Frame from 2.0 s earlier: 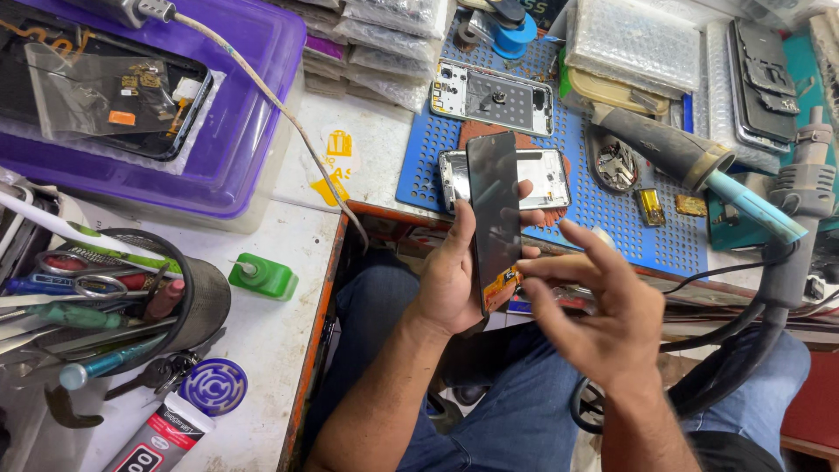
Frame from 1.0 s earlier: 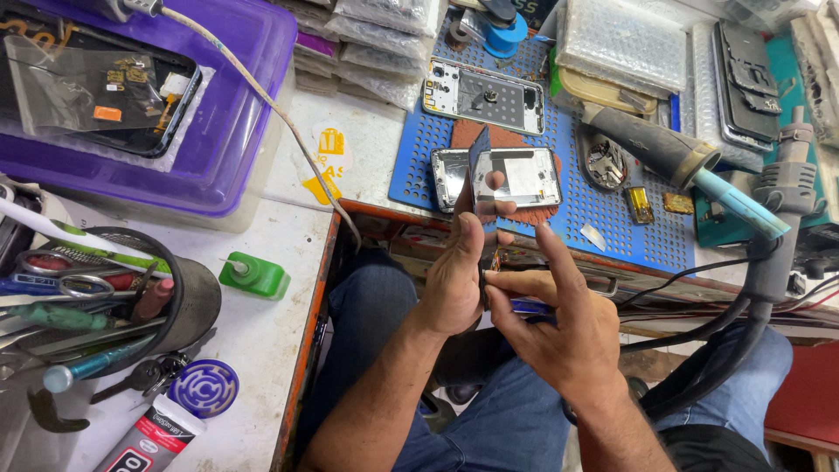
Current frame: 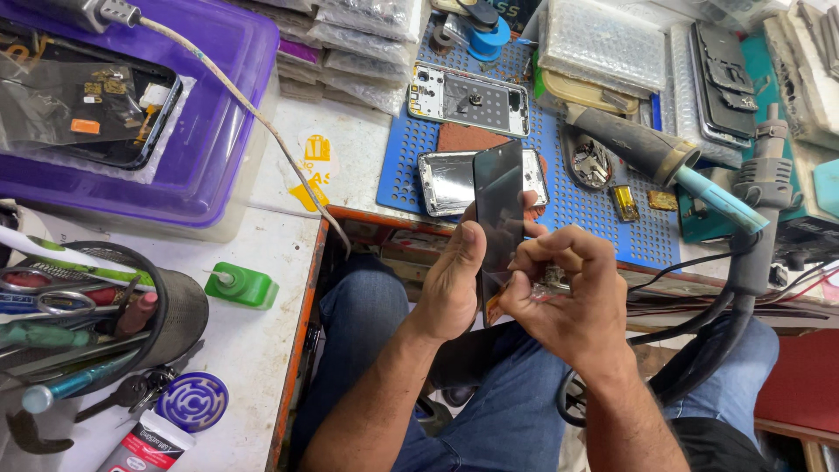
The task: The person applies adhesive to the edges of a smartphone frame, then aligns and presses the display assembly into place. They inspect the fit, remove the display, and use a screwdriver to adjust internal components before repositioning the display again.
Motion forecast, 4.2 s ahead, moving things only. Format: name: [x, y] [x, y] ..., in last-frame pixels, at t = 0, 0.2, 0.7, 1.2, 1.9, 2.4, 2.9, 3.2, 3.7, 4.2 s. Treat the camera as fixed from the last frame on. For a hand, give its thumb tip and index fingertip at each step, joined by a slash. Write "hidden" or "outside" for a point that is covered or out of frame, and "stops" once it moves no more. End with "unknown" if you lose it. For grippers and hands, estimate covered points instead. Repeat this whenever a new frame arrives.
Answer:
black display panel with orange flex cable: [499, 228] [506, 234] [498, 232] [520, 237] [492, 238] [477, 234] [488, 232] [487, 230] [494, 236] [547, 326]
clear protective film: [506, 256] [508, 257] [514, 230] [583, 167] hidden hidden hidden hidden hidden hidden
left hand: [466, 226]/[526, 202] [468, 225]/[527, 200] [460, 217]/[528, 208] [486, 228]/[543, 201] [453, 218]/[522, 201] [430, 210]/[511, 193] [437, 205]/[526, 196] [434, 206]/[526, 200] [441, 213]/[531, 201] [505, 283]/[584, 270]
right hand: [512, 265]/[552, 236] [509, 290]/[514, 278] [541, 232]/[546, 219] [614, 134]/[625, 130] unknown

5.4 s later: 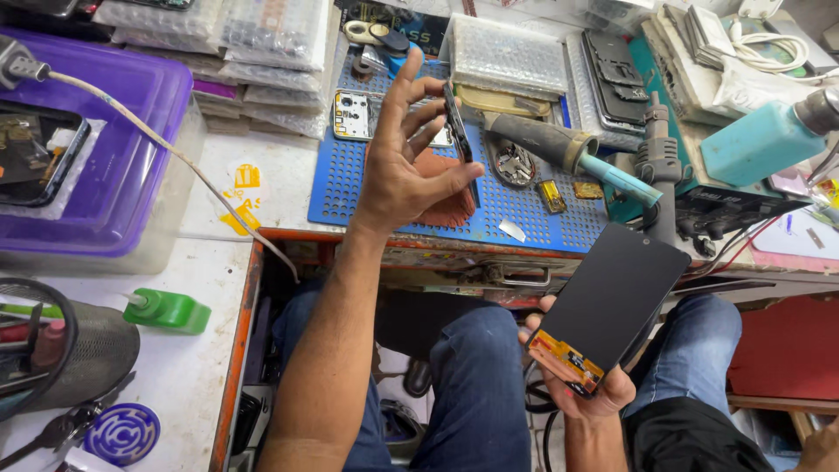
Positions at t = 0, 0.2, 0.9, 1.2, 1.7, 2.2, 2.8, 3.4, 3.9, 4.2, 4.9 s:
black display panel with orange flex cable: [608, 308] [594, 222] [444, 162] [440, 163] [429, 168] [426, 167] [422, 162] [417, 162] [418, 163] [415, 161] [417, 154]
open smartphone body with exposed internals: [461, 144] [425, 154] [405, 162] [406, 162] [404, 164] [405, 162] [404, 159] [405, 159] [407, 159] [406, 158] [415, 150]
left hand: [478, 174]/[411, 57] [409, 151]/[376, 48] [372, 136]/[374, 71] [374, 139]/[376, 74] [378, 141]/[376, 75] [387, 142]/[379, 77] [391, 144]/[384, 83] [392, 148]/[386, 87] [395, 149]/[389, 90] [389, 152]/[385, 97] [383, 143]/[404, 102]
right hand: [621, 372]/[570, 290] [556, 290]/[570, 225] [433, 235]/[455, 167] [431, 235]/[452, 167] [427, 240]/[445, 174] [423, 240]/[440, 176] [420, 240]/[437, 175] [419, 243]/[434, 178] [418, 243]/[433, 177] [415, 246]/[432, 178] [407, 228]/[438, 168]

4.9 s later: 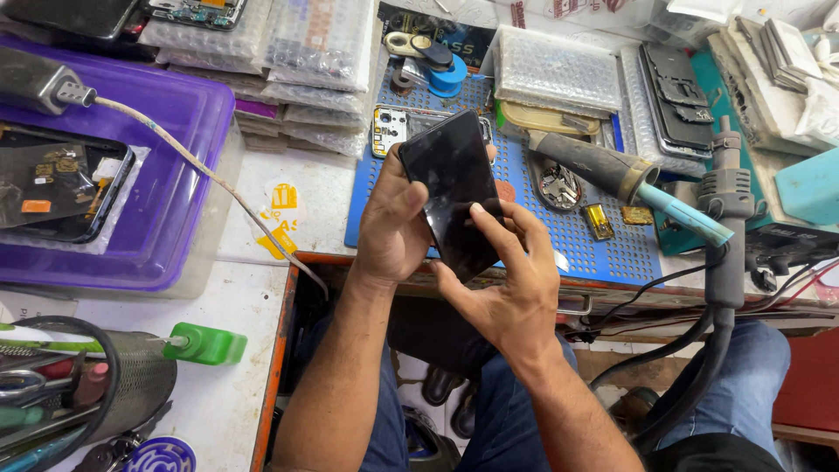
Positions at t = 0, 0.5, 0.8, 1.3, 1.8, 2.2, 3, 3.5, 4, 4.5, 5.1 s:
open smartphone body with exposed internals: [456, 194] [461, 197] [451, 193] [451, 191] [451, 191] [453, 191] [453, 200] [436, 221] [445, 228] stops
left hand: [423, 187]/[444, 139] [465, 199]/[469, 150] [451, 181]/[457, 133] [447, 174]/[453, 127] [455, 176]/[456, 133] [461, 182]/[460, 136] [435, 194]/[461, 140] [401, 149]/[457, 151] [424, 151]/[476, 178] [426, 153]/[475, 176] [431, 158]/[476, 178]
right hand: [441, 266]/[478, 208] [439, 267]/[481, 213] [482, 286]/[531, 223] [499, 267]/[501, 248] [504, 260]/[503, 253] [502, 260]/[505, 242] [487, 251]/[494, 250] [493, 291]/[514, 258] [488, 303]/[491, 276] [484, 306]/[485, 280] [483, 301]/[482, 289]

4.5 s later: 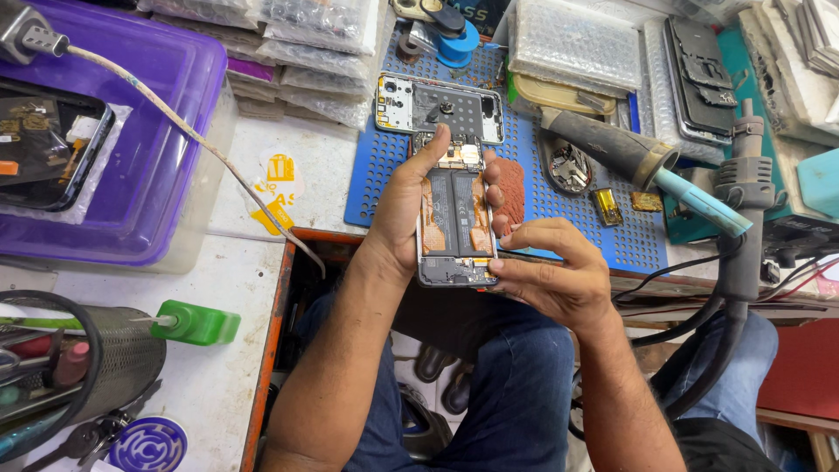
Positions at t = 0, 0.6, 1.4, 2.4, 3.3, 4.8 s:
open smartphone body with exposed internals: [454, 210] [456, 212] [446, 202] [478, 211] [495, 213] [492, 204]
left hand: [438, 125]/[489, 153] [442, 130]/[490, 155] [428, 121]/[477, 136] [449, 184]/[518, 178] [470, 177]/[469, 123] [527, 202]/[499, 117]
right hand: [491, 292]/[495, 264] [490, 285]/[490, 273] [481, 286]/[497, 256] [492, 207]/[507, 173] [507, 269]/[522, 242] [542, 197]/[537, 200]

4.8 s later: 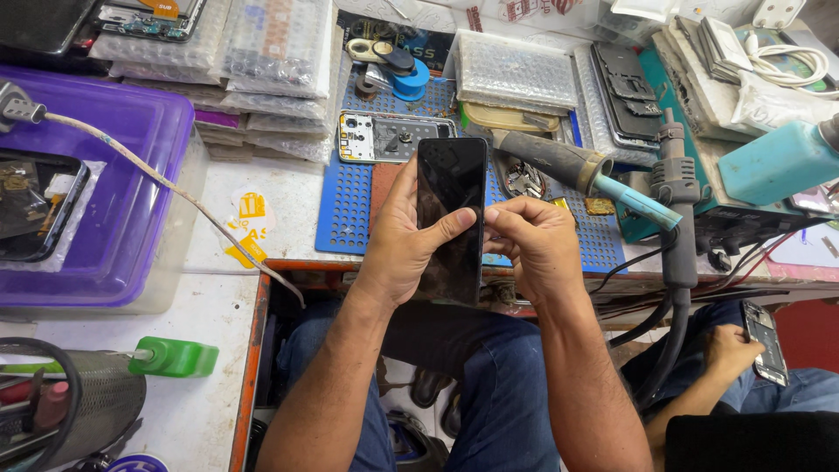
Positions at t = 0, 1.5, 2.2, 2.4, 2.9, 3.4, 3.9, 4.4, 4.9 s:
black display panel with orange flex cable: [450, 220] [445, 223] [449, 201] [490, 156] hidden hidden hidden hidden hidden
open smartphone body with exposed internals: [450, 220] [448, 222] [452, 200] [494, 155] [416, 210] [421, 218] stops
left hand: [475, 214]/[444, 141] [386, 169]/[458, 166] [376, 174]/[411, 134] [322, 179]/[313, 114] [279, 162]/[256, 129] [296, 155]/[262, 128] [305, 153]/[271, 126] [313, 152]/[284, 127] [323, 157]/[304, 136]
right hand: [494, 210]/[491, 213] [496, 164]/[474, 183] [468, 216]/[470, 197] [497, 180]/[511, 162] [428, 241]/[423, 221] [437, 167]/[429, 159] [433, 156]/[439, 153] [435, 167]/[428, 158] [428, 161]/[427, 160]

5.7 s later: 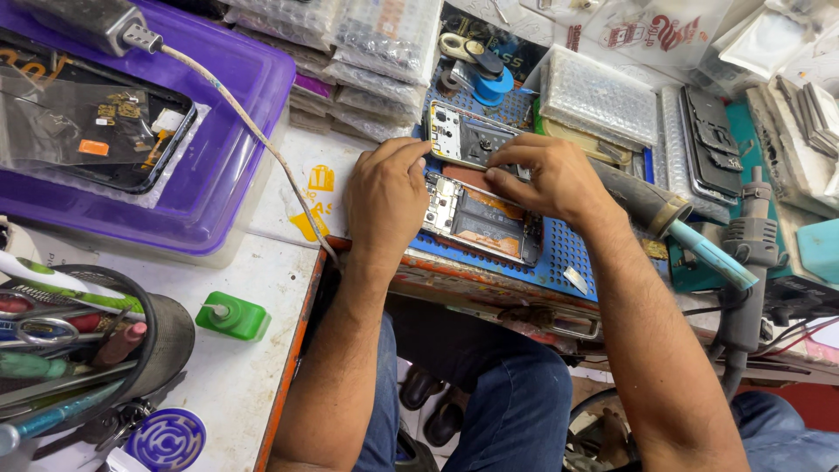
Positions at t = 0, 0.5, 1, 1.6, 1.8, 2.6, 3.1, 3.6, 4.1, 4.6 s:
open smartphone body with exposed internals: [478, 220] [478, 220] [478, 220] [478, 220] [478, 220] [478, 220] [478, 220] [478, 220] [485, 202] [496, 189]
silver phone midframe with camera cutouts: [486, 140] [492, 119] [594, 63] [533, 197] [533, 206] [477, 227] [473, 220] [481, 221] [486, 201] [496, 191]
left hand: [419, 161]/[424, 143] [423, 160]/[431, 140] [432, 149]/[421, 129] [478, 165]/[478, 145] [474, 167]/[475, 151] [413, 199]/[400, 176] [424, 204]/[420, 186] [423, 203]/[424, 191] [431, 208]/[433, 175] [458, 192]/[467, 162]
right hand: [496, 171]/[495, 164] [503, 146]/[506, 140] [604, 98]/[599, 98] [573, 176]/[557, 176] [545, 213]/[562, 164] [485, 264]/[492, 198] [484, 266]/[494, 197] [505, 268]/[506, 230] [535, 236]/[533, 210] [547, 213]/[542, 194]

